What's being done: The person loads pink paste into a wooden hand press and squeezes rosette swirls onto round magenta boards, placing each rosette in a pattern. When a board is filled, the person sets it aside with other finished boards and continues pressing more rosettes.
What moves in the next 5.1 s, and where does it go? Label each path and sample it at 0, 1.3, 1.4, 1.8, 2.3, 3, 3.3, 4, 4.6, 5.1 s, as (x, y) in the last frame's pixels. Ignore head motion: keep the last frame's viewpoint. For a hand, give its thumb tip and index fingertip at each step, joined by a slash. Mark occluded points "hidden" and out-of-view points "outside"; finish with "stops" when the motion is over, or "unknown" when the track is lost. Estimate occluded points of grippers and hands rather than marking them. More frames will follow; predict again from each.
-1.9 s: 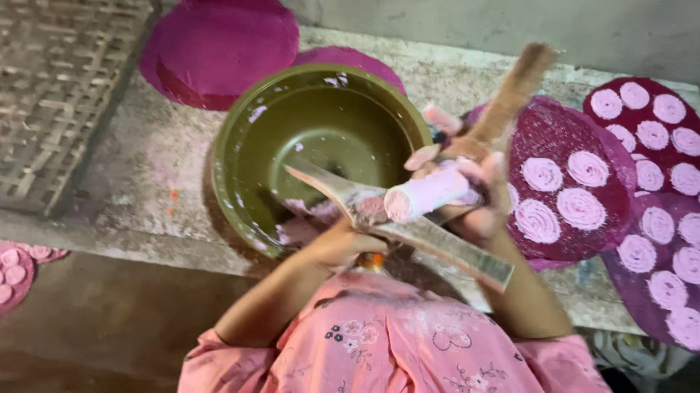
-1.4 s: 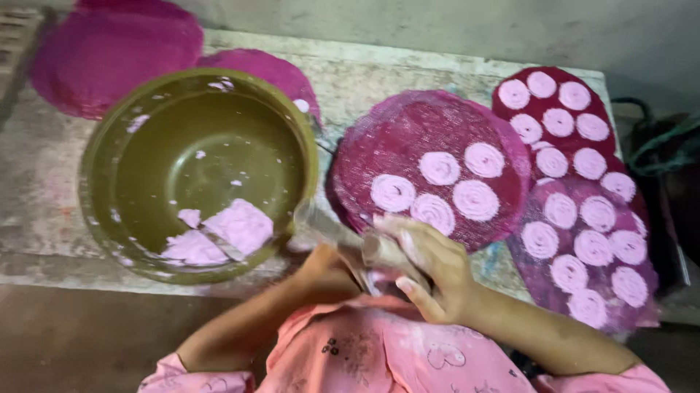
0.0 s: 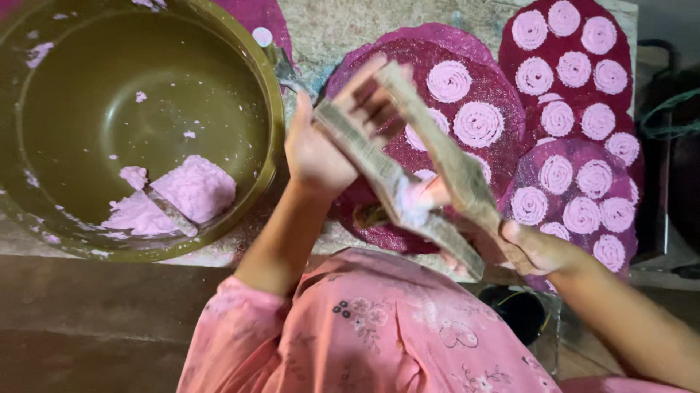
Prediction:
wooden hand press: (424, 186) (416, 140) (413, 147) (405, 138) (410, 131) (405, 129) (422, 164) (392, 148) (406, 131) (478, 134)
left hand: (297, 97)/(377, 72) (305, 55)/(324, 46) (297, 59)/(317, 56) (287, 48)/(311, 46) (293, 37)/(318, 42) (287, 25)/(314, 29) (306, 67)/(337, 72) (269, 46)/(301, 51) (351, 162)/(348, 149) (352, 197)/(354, 183)
right hand: (509, 225)/(446, 218) (490, 167)/(466, 198) (488, 177)/(464, 209) (481, 171)/(467, 206) (476, 161)/(463, 194) (464, 160)/(459, 197) (486, 185)/(473, 229) (449, 177)/(439, 207) (468, 166)/(429, 189) (532, 192)/(461, 177)

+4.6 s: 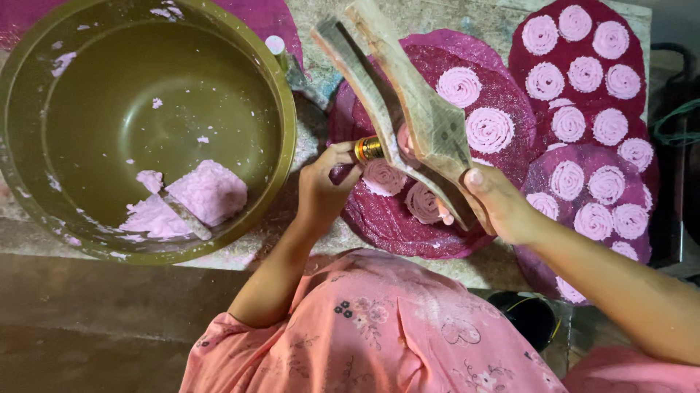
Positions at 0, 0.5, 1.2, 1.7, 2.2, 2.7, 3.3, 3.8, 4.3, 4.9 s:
wooden hand press: (416, 136) (488, 140) (583, 193) (582, 181) (584, 196) (440, 176) (413, 100) (413, 92) (414, 96) (418, 98)
left hand: (360, 167)/(357, 154) (361, 201)/(363, 188) (247, 130)/(258, 114) (321, 201)/(336, 179) (364, 224)/(380, 200) (351, 65)/(419, 68) (298, 13)/(340, 26) (284, 4)/(334, 15) (289, 4)/(338, 15) (298, 7)/(343, 23)
right hand: (477, 172)/(438, 194) (542, 199)/(470, 182) (594, 265)/(536, 220) (595, 254)/(536, 208) (596, 267)/(543, 217) (498, 205)/(449, 203) (457, 114)/(451, 152) (466, 106)/(471, 154) stops

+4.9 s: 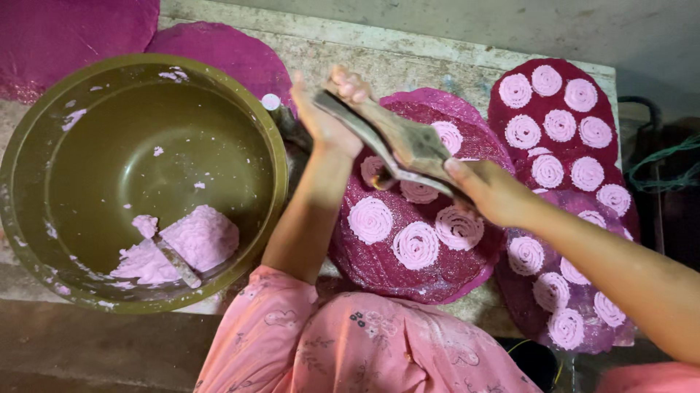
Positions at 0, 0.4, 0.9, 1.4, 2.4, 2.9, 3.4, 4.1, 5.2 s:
wooden hand press: (405, 148) (397, 123) (427, 144) (436, 128) (517, 182) (479, 207) (196, 370) (208, 243) (143, 182)
left hand: (294, 69)/(334, 83) (289, 34)/(330, 48) (332, 64)/(364, 79) (399, 123)/(407, 128) (343, 159)/(356, 151) (373, 233)/(391, 173) (205, 323)/(240, 315) (192, 255)/(224, 247) (161, 210)/(137, 164)
right hand: (451, 161)/(455, 200) (436, 135)/(435, 154) (471, 160)/(476, 195) (476, 151)/(475, 181) (537, 232)/(490, 227) (477, 274)/(470, 267) outside/(278, 361) (273, 234)/(231, 213) (184, 223)/(185, 199)

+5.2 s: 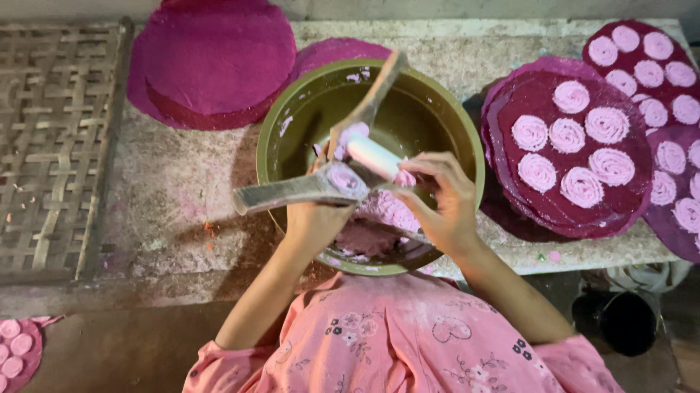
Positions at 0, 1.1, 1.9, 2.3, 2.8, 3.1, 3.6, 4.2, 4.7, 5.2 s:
wooden hand press: (345, 169) (274, 182) (266, 183) (268, 187) (265, 182) (273, 176) (289, 174) (291, 163) (324, 162) (335, 171)
metal knife: (387, 230) (387, 230) (434, 165) (448, 155) (448, 155) (448, 155) (429, 190) (395, 222) (433, 209) (385, 186)
lump of pink paste: (377, 222) (377, 222) (377, 222) (377, 222) (388, 211) (376, 226) stops
left hand: (360, 192)/(340, 154) (309, 209)/(300, 192) (298, 207)/(292, 193) (302, 209)/(298, 202) (301, 205)/(288, 182) (306, 198)/(295, 182) (316, 190)/(281, 153) (318, 192)/(285, 153) (338, 177)/(325, 126) (349, 192)/(334, 158)
right hand: (403, 192)/(411, 168) (347, 175)/(332, 171) (494, 186)/(468, 181) (406, 238)/(385, 186) (340, 259)/(315, 232) (383, 204)/(384, 189) (489, 215)/(505, 215) (425, 252)/(411, 239) (484, 225)/(463, 214) (436, 194)/(434, 190)

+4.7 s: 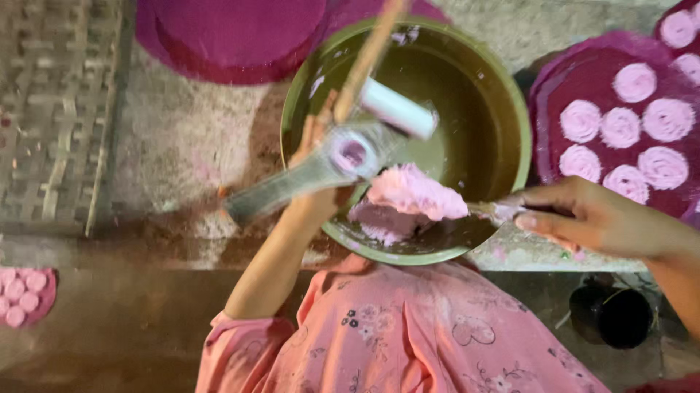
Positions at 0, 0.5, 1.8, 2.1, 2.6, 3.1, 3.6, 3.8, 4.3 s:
wooden hand press: (352, 136) (360, 146) (379, 128) (354, 121) (370, 127) (346, 86) (324, 72) (309, 64) (448, 194)
metal knife: (476, 209) (432, 184) (423, 157) (461, 148) (429, 151) (413, 169) (405, 173) (392, 212) (392, 212)
left hand: (364, 154)/(358, 97) (372, 169)/(360, 130) (390, 158)/(391, 99) (369, 137)/(351, 101) (383, 149)/(379, 102) (364, 104)/(356, 77) (340, 97)/(293, 44) (324, 106)/(324, 94) (412, 217)/(413, 182)
right hand: (514, 220)/(492, 205) (470, 185)/(469, 179) (457, 177)/(449, 159) (502, 171)/(492, 153) (447, 167)/(433, 158) (417, 182)/(413, 161) (411, 189)/(407, 170) (420, 207)/(403, 173) (537, 202)/(547, 123)

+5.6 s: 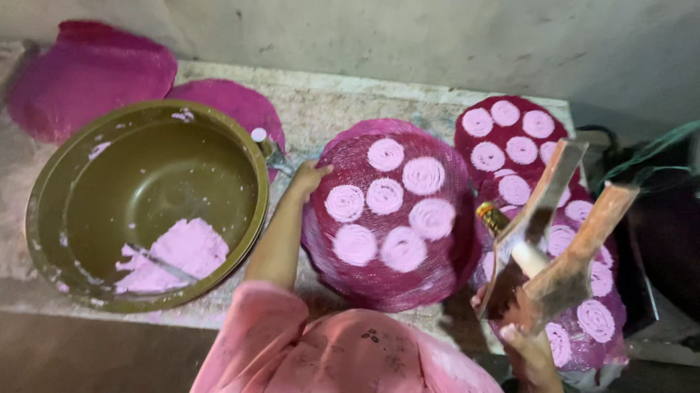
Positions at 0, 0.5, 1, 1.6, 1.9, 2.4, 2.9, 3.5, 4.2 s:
wooden hand press: (536, 257) (426, 210) (408, 218) (389, 204) (378, 209) (371, 214) (361, 205) (363, 189) (409, 191)
left hand: (344, 157)/(344, 151) (329, 222)/(286, 200) (305, 162)/(335, 140) (297, 148)/(313, 139) (277, 144)/(296, 138) (278, 145)/(295, 147) (263, 136)/(283, 136) (278, 119)/(298, 119) (327, 109)/(354, 107)
right hand: (507, 333)/(497, 281) (475, 265)/(433, 235) (480, 234)/(459, 254) (449, 215)/(442, 249) (448, 225)/(441, 264) (437, 233)/(434, 272) (423, 227)/(422, 264) (419, 211)/(421, 247) (468, 218)/(455, 249)

